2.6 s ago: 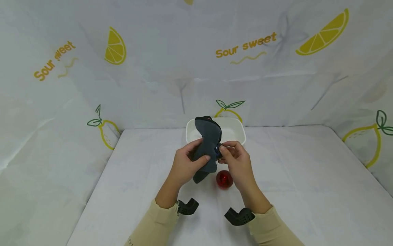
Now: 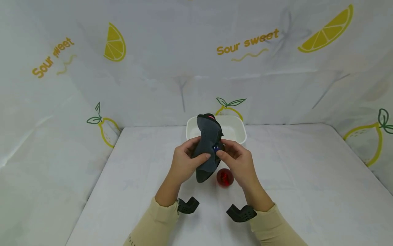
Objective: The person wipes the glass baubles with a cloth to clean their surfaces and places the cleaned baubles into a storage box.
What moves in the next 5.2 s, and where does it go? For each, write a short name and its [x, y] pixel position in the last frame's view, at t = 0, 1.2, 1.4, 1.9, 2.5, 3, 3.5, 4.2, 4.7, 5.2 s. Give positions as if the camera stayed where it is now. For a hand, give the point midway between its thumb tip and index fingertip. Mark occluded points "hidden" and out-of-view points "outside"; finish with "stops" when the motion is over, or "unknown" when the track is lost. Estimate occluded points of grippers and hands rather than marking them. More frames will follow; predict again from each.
dark gray and pink cloth: [207, 146] [201, 147] [201, 146] [208, 146] [209, 147] [206, 148] [204, 149] [204, 148] [201, 143] [171, 142]
left hand: [212, 146] [205, 145] [205, 145] [213, 148] [214, 147] [212, 145] [210, 146] [208, 149] [200, 147] [170, 149]
right hand: [223, 147] [221, 149] [222, 147] [231, 144] [229, 146] [225, 149] stops

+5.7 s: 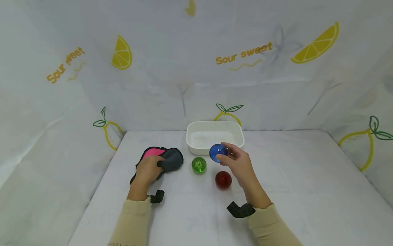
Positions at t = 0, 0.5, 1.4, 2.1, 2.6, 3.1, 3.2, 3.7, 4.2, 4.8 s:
blue glass ball: [219, 153] [229, 145] [226, 142] [229, 143] [233, 144] stops
right hand: [223, 150] [234, 141] [230, 140] [230, 142] [229, 140] [239, 138] [239, 142] [227, 167] [225, 180] [223, 182]

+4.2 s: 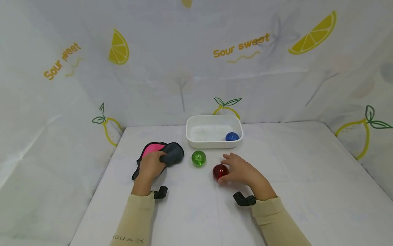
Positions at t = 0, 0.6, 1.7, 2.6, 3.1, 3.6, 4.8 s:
dark gray and pink cloth: [163, 154] [162, 154] [169, 142] [210, 160] [209, 161] [206, 159] [208, 156]
red glass ball: [220, 173] [220, 174] [221, 159] [225, 157] [222, 157] stops
left hand: [170, 160] [169, 160] [171, 141] [217, 152] [214, 151] [212, 150] [215, 153]
right hand: [224, 173] [222, 175] [224, 157] stops

